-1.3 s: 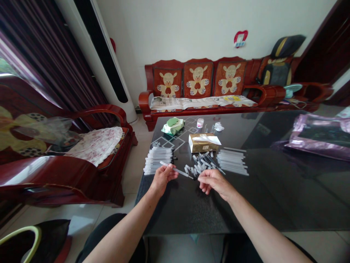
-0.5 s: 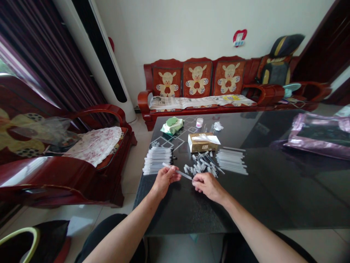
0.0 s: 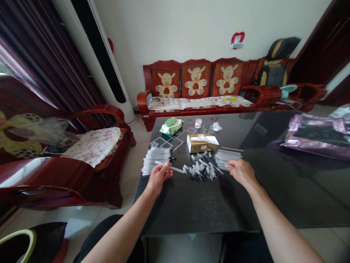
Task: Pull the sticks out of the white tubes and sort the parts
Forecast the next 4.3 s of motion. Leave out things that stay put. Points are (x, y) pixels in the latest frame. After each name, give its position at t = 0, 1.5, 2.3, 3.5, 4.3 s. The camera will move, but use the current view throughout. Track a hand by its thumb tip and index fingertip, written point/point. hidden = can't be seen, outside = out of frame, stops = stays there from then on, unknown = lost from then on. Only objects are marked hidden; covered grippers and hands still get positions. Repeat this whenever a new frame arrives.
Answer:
translucent white tube: (171, 168) (190, 182) hidden hidden hidden
left hand: (169, 163)/(170, 165) (179, 172)/(176, 181) (185, 182)/(185, 182) (162, 172)/(165, 170) (176, 175)/(178, 175)
right hand: (227, 165)/(227, 169) (197, 183)/(201, 191) (226, 164)/(224, 165) (205, 172)/(204, 174) (194, 177)/(194, 184)

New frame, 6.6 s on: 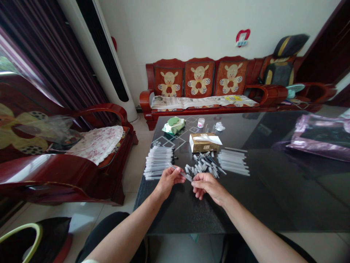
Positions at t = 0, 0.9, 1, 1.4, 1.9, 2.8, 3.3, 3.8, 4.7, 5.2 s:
translucent white tube: (182, 173) (182, 173) (182, 173) (180, 172) (182, 174) (178, 169) (188, 177) (235, 160) hidden hidden
translucent white tube: hidden hidden hidden hidden hidden hidden hidden hidden (176, 177) (182, 171)
left hand: (180, 168)/(183, 172) (180, 168)/(183, 172) (180, 169)/(183, 172) (177, 166)/(179, 170) (181, 169)/(184, 172) (176, 165)/(177, 166) (190, 177)/(190, 177) (167, 171)/(170, 170) (177, 178)/(179, 178) (181, 174)/(183, 172)
right hand: (192, 181)/(193, 184) (193, 180)/(193, 186) (192, 182)/(193, 186) (206, 173)/(207, 178) (195, 181)/(195, 186) (213, 170)/(215, 175) (195, 186)/(194, 188) (240, 166)/(238, 164) (205, 173)/(205, 180) (195, 177)/(195, 184)

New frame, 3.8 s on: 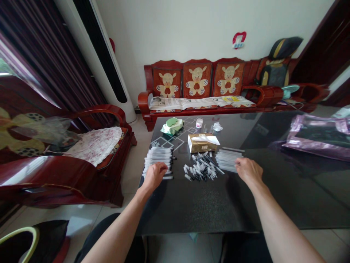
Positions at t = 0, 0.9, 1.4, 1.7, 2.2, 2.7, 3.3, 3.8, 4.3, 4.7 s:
translucent white tube: hidden (175, 177) (181, 171) (180, 171) stops
left hand: (166, 171)/(169, 170) (176, 179)/(177, 178) (180, 174)/(182, 172) (177, 168)/(181, 171) stops
right hand: (238, 165)/(235, 163) (203, 173)/(203, 180) (194, 177)/(194, 184) (192, 178)/(192, 185) (192, 179)/(191, 188) (191, 182)/(193, 187) (191, 180)/(192, 184) (192, 177)/(190, 186) (191, 182)/(192, 187) (191, 182)/(191, 188)

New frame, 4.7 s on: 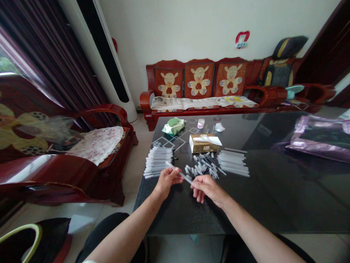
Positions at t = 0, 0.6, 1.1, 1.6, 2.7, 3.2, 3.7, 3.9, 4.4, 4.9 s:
translucent white tube: (179, 172) (177, 171) (179, 171) (172, 167) (184, 175) (192, 182) stops
left hand: (179, 169)/(181, 172) (177, 168)/(178, 170) (179, 169)/(181, 171) (170, 163)/(171, 164) (185, 174)/(187, 174) (180, 170)/(182, 170) (184, 173)/(183, 176) (185, 173)/(184, 176) (184, 172)/(183, 176) (187, 175)/(186, 178)
right hand: (192, 183)/(193, 188) (220, 169)/(222, 174) (194, 183)/(194, 188) (224, 168)/(221, 170) (196, 179)/(195, 188) (196, 180)/(192, 188) (193, 185)/(194, 192) (194, 183)/(190, 190) (193, 183)/(196, 191) (192, 183)/(192, 193)

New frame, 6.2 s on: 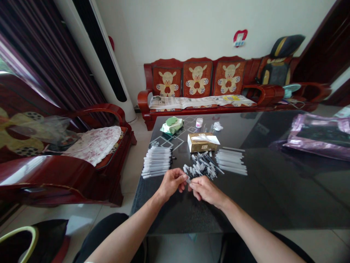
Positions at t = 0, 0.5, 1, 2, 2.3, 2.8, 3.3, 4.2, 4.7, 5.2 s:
translucent white tube: (190, 182) (190, 181) (188, 180) (215, 167) (234, 157) hidden hidden hidden hidden hidden
translucent white tube: hidden hidden hidden hidden hidden hidden hidden (160, 176) (181, 178) (179, 168)
left hand: (188, 175)/(186, 179) (188, 176)/(186, 179) (186, 174)/(183, 179) (179, 171)/(180, 174) (181, 177)/(184, 177) (182, 178)/(185, 178) (182, 180)/(188, 176) (164, 178)/(165, 175) (182, 183)/(182, 183) (177, 170)/(180, 175)
right hand: (190, 184)/(191, 193) (190, 183)/(189, 192) (189, 183)/(189, 187) (214, 165)/(210, 167) (237, 157)/(234, 155) (228, 164)/(225, 164) (221, 166)/(217, 165) (211, 170)/(209, 171) (191, 179)/(191, 189) (192, 176)/(190, 184)

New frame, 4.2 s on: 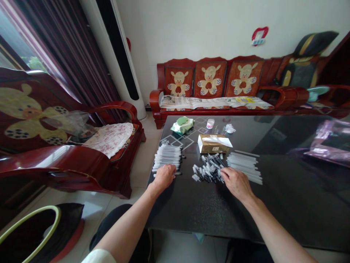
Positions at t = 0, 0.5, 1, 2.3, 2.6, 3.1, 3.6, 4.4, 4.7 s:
translucent white tube: (170, 173) (192, 178) (190, 168) (185, 169) (186, 170) (185, 168) (187, 169) (185, 169) (181, 166)
left hand: (174, 176)/(175, 173) (193, 182)/(192, 183) (188, 169)/(190, 174) (188, 167)/(191, 172) (189, 168)/(191, 172) (189, 167)/(191, 171) (189, 167)/(192, 172) (188, 166)/(190, 170) (185, 164)/(186, 167)
right hand: (223, 172)/(220, 173) (201, 179)/(201, 189) (203, 176)/(201, 184) (201, 178)/(197, 188) (199, 183)/(200, 186) (201, 177)/(198, 186) (200, 180)/(200, 185) (200, 181)/(199, 187) (217, 171)/(218, 176)

